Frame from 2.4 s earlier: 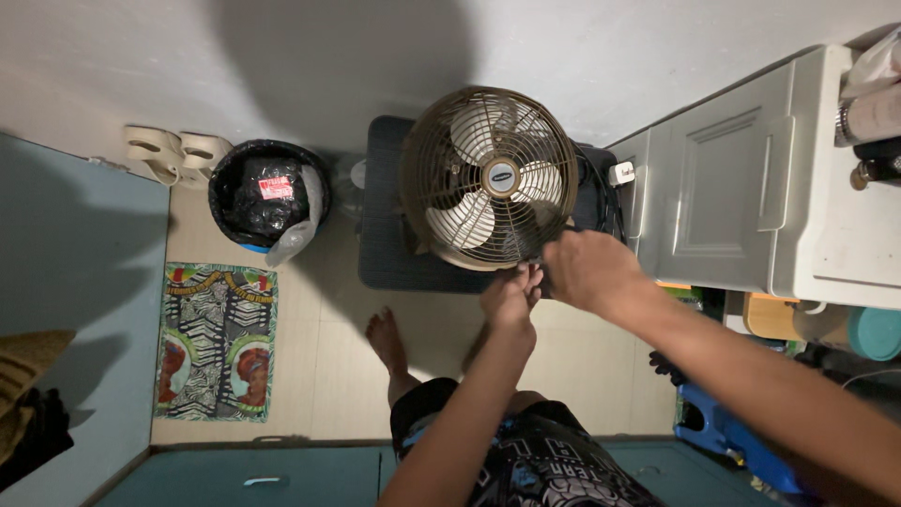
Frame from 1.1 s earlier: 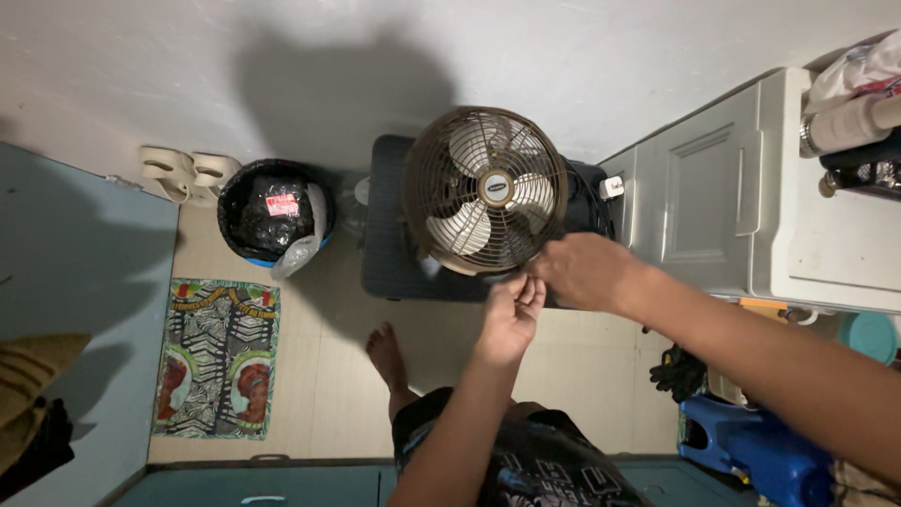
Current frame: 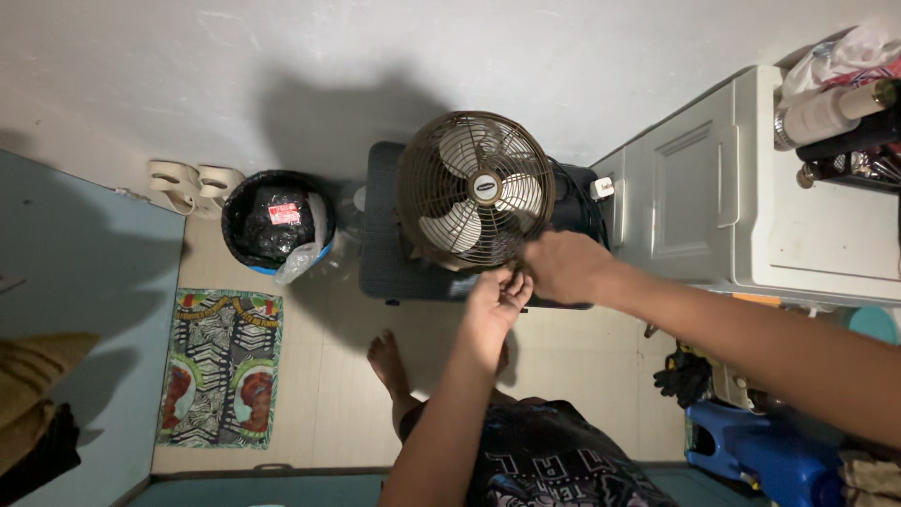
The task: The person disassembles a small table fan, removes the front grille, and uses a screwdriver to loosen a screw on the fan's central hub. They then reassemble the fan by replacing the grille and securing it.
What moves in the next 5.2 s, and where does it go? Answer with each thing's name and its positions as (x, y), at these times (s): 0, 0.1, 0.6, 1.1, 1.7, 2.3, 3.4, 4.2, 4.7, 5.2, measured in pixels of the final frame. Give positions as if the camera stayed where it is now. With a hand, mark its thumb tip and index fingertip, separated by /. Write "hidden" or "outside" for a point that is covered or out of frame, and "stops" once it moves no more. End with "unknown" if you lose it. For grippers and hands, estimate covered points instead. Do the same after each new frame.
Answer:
right hand: (536, 279)/(539, 273) (543, 280)/(537, 270) (534, 288)/(533, 272) (534, 282)/(535, 273) (526, 265)/(525, 263) (543, 287)/(533, 265) (549, 284)/(527, 258) (526, 266)/(535, 281) (550, 284)/(541, 268) (534, 270)/(526, 261)

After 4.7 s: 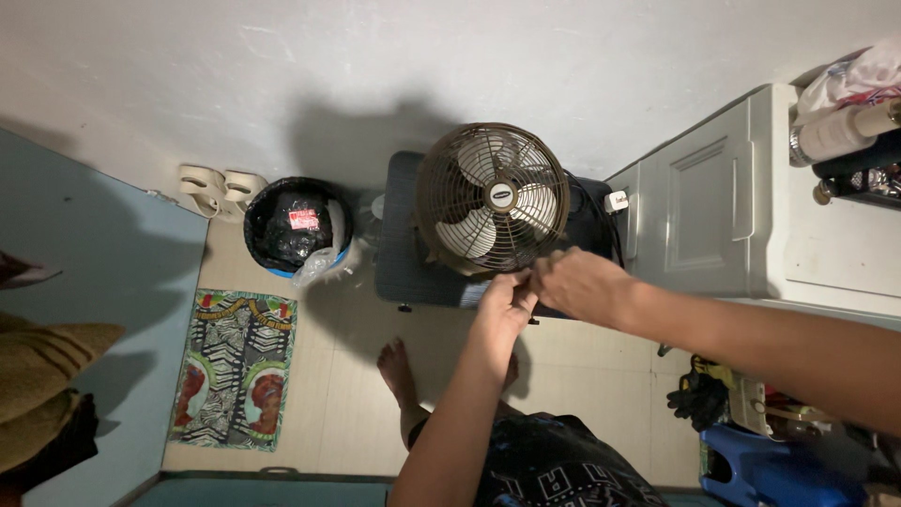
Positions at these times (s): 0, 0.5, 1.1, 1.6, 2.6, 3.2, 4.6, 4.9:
right hand: (562, 292)/(552, 275) (546, 278)/(538, 270) (552, 298)/(541, 281) (557, 273)/(541, 272) (555, 275)/(544, 276) (562, 296)/(553, 282) (551, 292)/(545, 281) (547, 265)/(547, 275)

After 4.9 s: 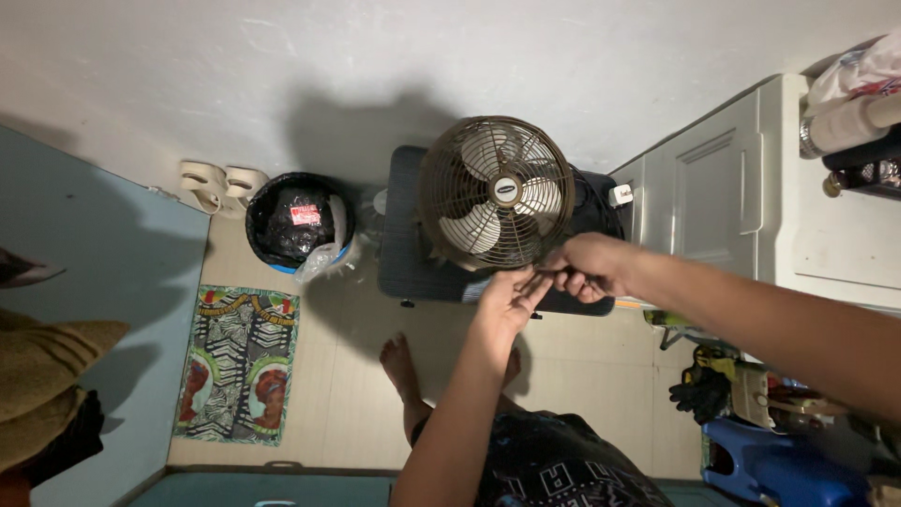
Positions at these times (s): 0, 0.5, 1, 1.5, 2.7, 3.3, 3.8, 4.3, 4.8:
right hand: (550, 263)/(550, 273) (571, 291)/(550, 267) (560, 266)/(553, 275) (571, 289)/(558, 270) (582, 301)/(559, 268) (559, 267)/(556, 278) (570, 301)/(552, 275) (559, 266)/(560, 280) (570, 297)/(554, 275)

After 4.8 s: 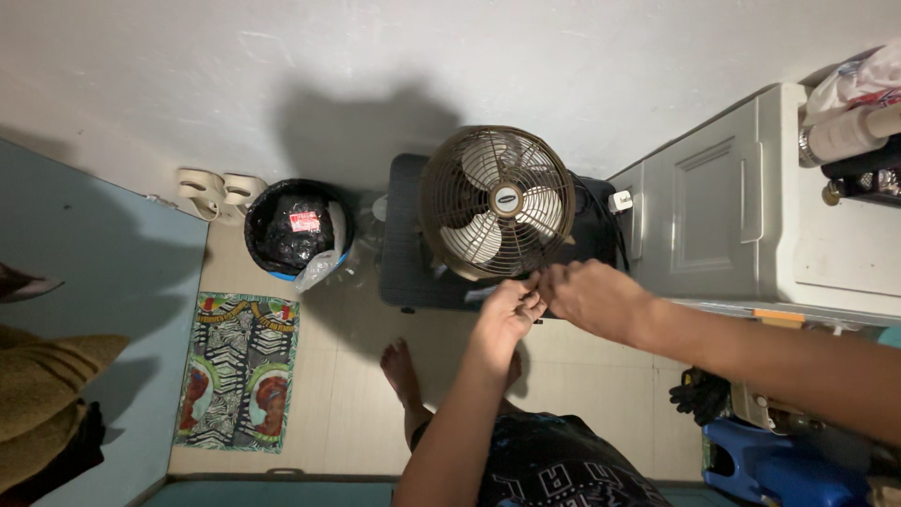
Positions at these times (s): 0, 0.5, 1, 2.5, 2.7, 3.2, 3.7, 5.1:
right hand: (570, 300)/(554, 277) (562, 273)/(567, 281) (576, 300)/(568, 284) (573, 308)/(557, 288) (553, 280)/(545, 279) (575, 294)/(550, 264) (574, 299)/(562, 276) (563, 276)/(565, 282)

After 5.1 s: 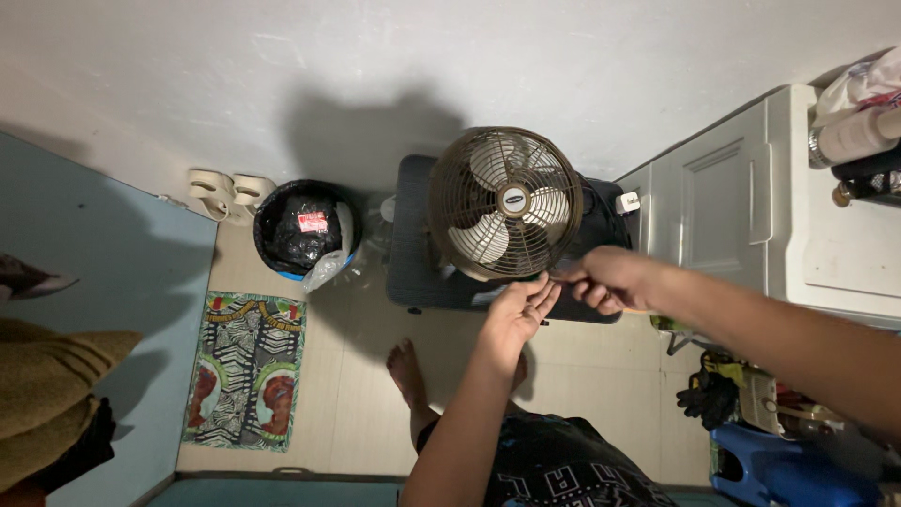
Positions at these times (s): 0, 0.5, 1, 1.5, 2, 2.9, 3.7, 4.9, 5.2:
screwdriver with black handle: (567, 280) (561, 280) (566, 279) (564, 281) (560, 279) hidden (553, 278) (551, 285) (551, 287)
left hand: (542, 277)/(543, 274) (540, 279)/(543, 275) (538, 278)/(538, 274) (541, 284)/(539, 282) (537, 284)/(541, 280) (540, 287)/(538, 282) (536, 299)/(546, 285) (537, 291)/(536, 284) (538, 290)/(536, 281)
right hand: (565, 277)/(567, 283) (579, 304)/(563, 279) (566, 287)/(554, 271) (564, 286)/(568, 268) (581, 285)/(571, 272) (579, 314)/(554, 279) (559, 281)/(561, 279) (573, 300)/(561, 277) (574, 300)/(559, 277)

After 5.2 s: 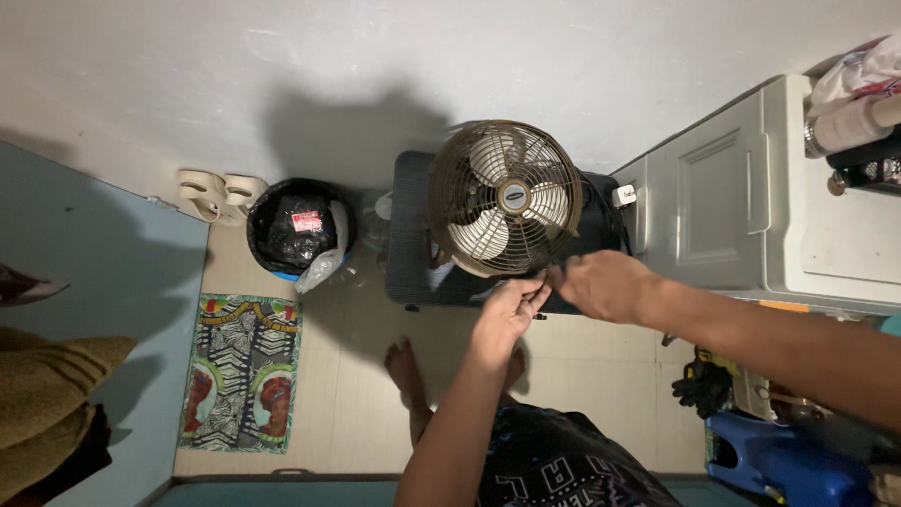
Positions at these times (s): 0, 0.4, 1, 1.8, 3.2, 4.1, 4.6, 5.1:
screwdriver with black handle: (553, 277) (555, 276) (557, 269) (556, 274) (625, 214) (753, 298) outside outside
left hand: (539, 281)/(537, 272) (538, 280)/(537, 272) (539, 276)/(539, 268) (539, 275)/(537, 268) (507, 219)/(506, 199) (581, 230)/(585, 228) (880, 382)/(887, 357) outside
right hand: (577, 289)/(562, 267) (580, 299)/(571, 277) (564, 277)/(562, 272) (581, 291)/(563, 263) (625, 217)/(625, 227) (741, 305)/(729, 303) outside/(873, 412) outside

